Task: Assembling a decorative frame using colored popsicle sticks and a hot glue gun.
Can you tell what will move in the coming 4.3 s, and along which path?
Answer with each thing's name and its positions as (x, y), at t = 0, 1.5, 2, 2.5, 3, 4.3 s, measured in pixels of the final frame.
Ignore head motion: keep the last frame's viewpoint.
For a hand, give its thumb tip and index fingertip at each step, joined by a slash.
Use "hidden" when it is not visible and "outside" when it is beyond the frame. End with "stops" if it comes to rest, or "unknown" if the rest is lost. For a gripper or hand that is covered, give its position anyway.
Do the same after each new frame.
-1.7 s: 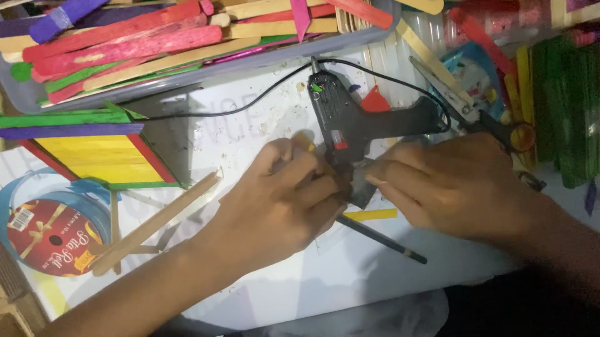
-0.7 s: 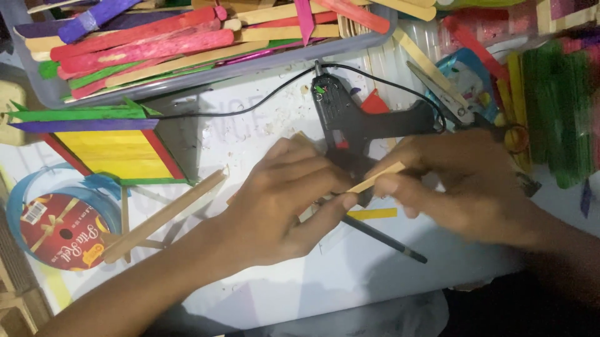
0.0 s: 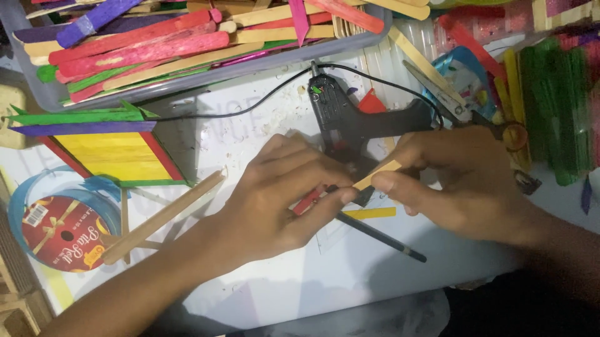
red and yellow popsicle stick frame: (302, 187) (305, 181) (302, 181) (326, 172) (306, 134) (312, 148)
short plain wooden stick piece: (376, 175) (368, 190) (367, 186) (370, 185) stops
clear plastic triangle ruler: (328, 234) (328, 234) (328, 234) (328, 234) (406, 237) (328, 114)
black pencil: (375, 235) (375, 235) (375, 235) (375, 235) (375, 235) (332, 228)
left hand: (347, 187)/(347, 191) (306, 150)/(286, 152) (298, 157)/(276, 171) (275, 157)/(290, 126) (252, 134)/(244, 97) (262, 136)/(273, 101)
right hand: (377, 176)/(381, 185) (400, 199)/(399, 192) (391, 201)/(375, 194) (357, 218)/(363, 194) (439, 215)/(437, 202) (362, 241)/(340, 226)

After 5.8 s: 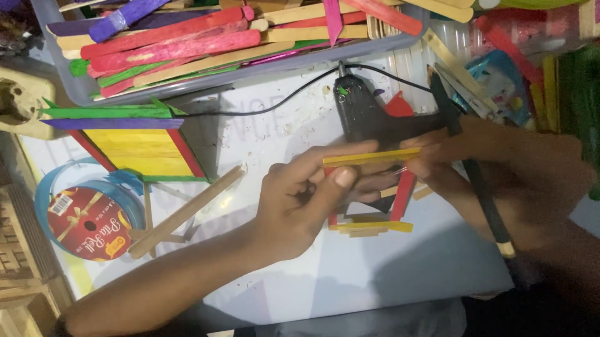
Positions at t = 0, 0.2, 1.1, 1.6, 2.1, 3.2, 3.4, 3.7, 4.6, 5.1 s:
red and yellow popsicle stick frame: (368, 189) (367, 191) (348, 191) (338, 187) (340, 186) (339, 179) (339, 179) (340, 180) (339, 182) (341, 186)
clear plastic triangle ruler: (377, 168) (373, 169) (356, 172) (346, 161) (348, 162) (344, 160) (344, 159) (346, 160) (346, 161) (350, 168)
black pencil: (473, 173) (469, 173) (454, 173) (442, 159) (443, 155) (440, 151) (442, 151) (442, 151) (442, 152) (501, 140)
left hand: (346, 175)/(371, 146) (342, 175)/(370, 151) (321, 174)/(347, 150) (312, 162)/(334, 144) (311, 160)/(334, 142) (311, 160)/(333, 138) (310, 160)/(333, 138) (310, 159)/(333, 138) (310, 159)/(336, 138) (315, 167)/(341, 143)
right hand: (411, 171)/(428, 151) (413, 175)/(422, 151) (394, 166)/(398, 143) (383, 161)/(393, 136) (388, 166)/(400, 134) (396, 160)/(393, 134) (394, 158)/(394, 132) (393, 159)/(397, 136) (393, 162)/(398, 130) (473, 114)/(446, 131)

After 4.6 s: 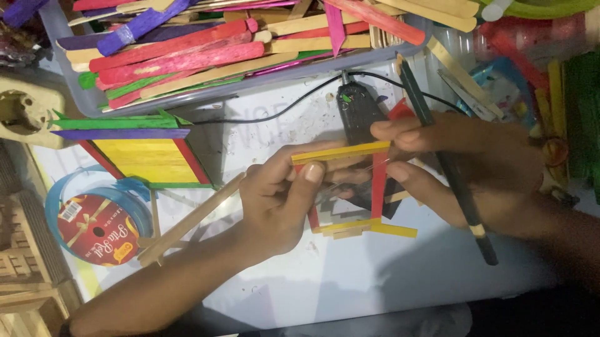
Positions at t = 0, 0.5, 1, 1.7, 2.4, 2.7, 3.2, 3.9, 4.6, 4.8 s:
red and yellow popsicle stick frame: (343, 189) (344, 194) (351, 207) (357, 215) stops
clear plastic triangle ruler: (350, 169) (356, 177) (364, 193) (368, 203) stops
black pencil: (446, 161) (507, 148) (463, 190) (465, 194) (457, 198) (458, 199) (459, 198) (458, 197) (462, 192) (470, 189)
left hand: (314, 168)/(340, 145) (319, 175)/(345, 151) (338, 192)/(358, 167) (346, 198)/(361, 176) stops
right hand: (397, 169)/(401, 138) (478, 121)/(450, 138) (437, 202)/(416, 182) (435, 195)/(396, 189) (436, 209)/(387, 199) (411, 209)/(387, 199) (415, 204)/(389, 195) (410, 201)/(389, 193) (411, 196)/(389, 190) (435, 185)/(398, 186)

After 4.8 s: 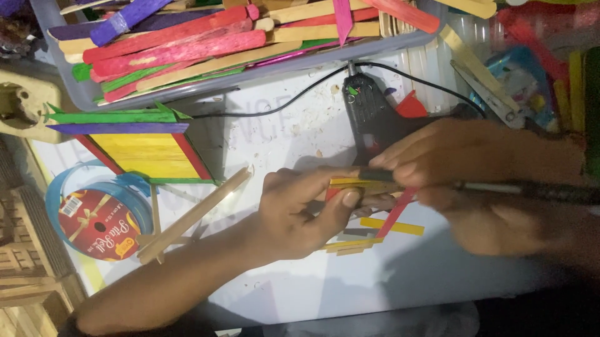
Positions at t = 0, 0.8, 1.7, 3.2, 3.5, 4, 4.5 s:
red and yellow popsicle stick frame: (363, 213) (349, 199) stops
clear plastic triangle ruler: (375, 198) (361, 183) (360, 180) stops
black pencil: (483, 187) (518, 147) (517, 152) (513, 153) (515, 150) stops
left hand: (351, 195)/(364, 173) (328, 178)/(349, 154) (326, 176)/(347, 155) stops
right hand: (445, 183)/(406, 183) (504, 145)/(455, 140) (492, 155)/(442, 153) (475, 145)/(442, 150) (470, 153)/(438, 153) (475, 153)/(439, 146) (467, 153)/(429, 154)

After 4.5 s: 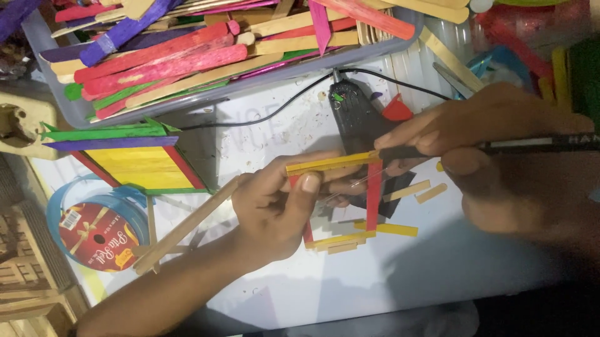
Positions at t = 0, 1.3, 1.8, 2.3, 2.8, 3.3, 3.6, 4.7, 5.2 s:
red and yellow popsicle stick frame: (337, 201) (321, 187) (324, 213) (325, 205) (328, 197) (327, 170) (335, 178) (357, 166) (359, 164)
clear plastic triangle ruler: (351, 183) (398, 256) (398, 242) stops
black pencil: (497, 147) (465, 265) (401, 240) stops
black hot glue gun: (364, 127) (364, 127) (364, 127) (415, 157) (460, 164) (482, 138) (463, 154) (407, 207) (404, 205)
left hand: (312, 179)/(334, 160) (282, 159)/(311, 144) (296, 182)/(323, 180) (299, 169)/(314, 184) (295, 168)/(322, 141) (282, 153)/(286, 134) (293, 160)/(291, 147) (309, 184)/(317, 167) (313, 183)/(317, 172)
right hand: (441, 158)/(411, 158) (476, 286)/(415, 263) (400, 145)/(366, 123) (428, 189)/(392, 109) (442, 196)/(440, 124) (459, 167)/(456, 114) (441, 185)/(421, 164) (395, 220)/(387, 167) (399, 215)/(383, 170)

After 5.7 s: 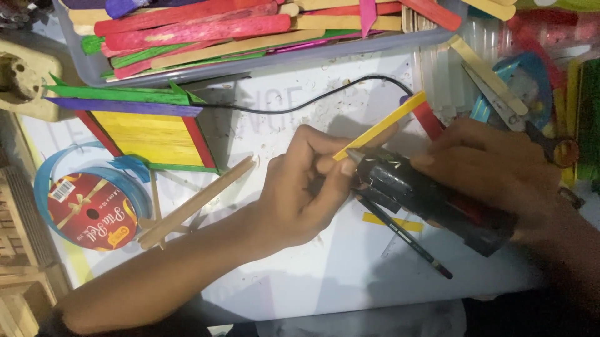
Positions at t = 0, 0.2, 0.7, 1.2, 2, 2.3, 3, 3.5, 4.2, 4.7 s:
black hot glue gun: (429, 197) (432, 196) (433, 196) (434, 194) (434, 193) (436, 189) (447, 176) (452, 171) (466, 161) (474, 155)
right hand: (420, 209)/(411, 159) (418, 207)/(413, 157) (420, 204)/(411, 158) (420, 203)/(416, 154) (413, 198)/(414, 158) (418, 201)/(417, 157) (414, 190)/(430, 132) (422, 185)/(432, 136) (433, 170)/(449, 145) (451, 171)/(455, 134)

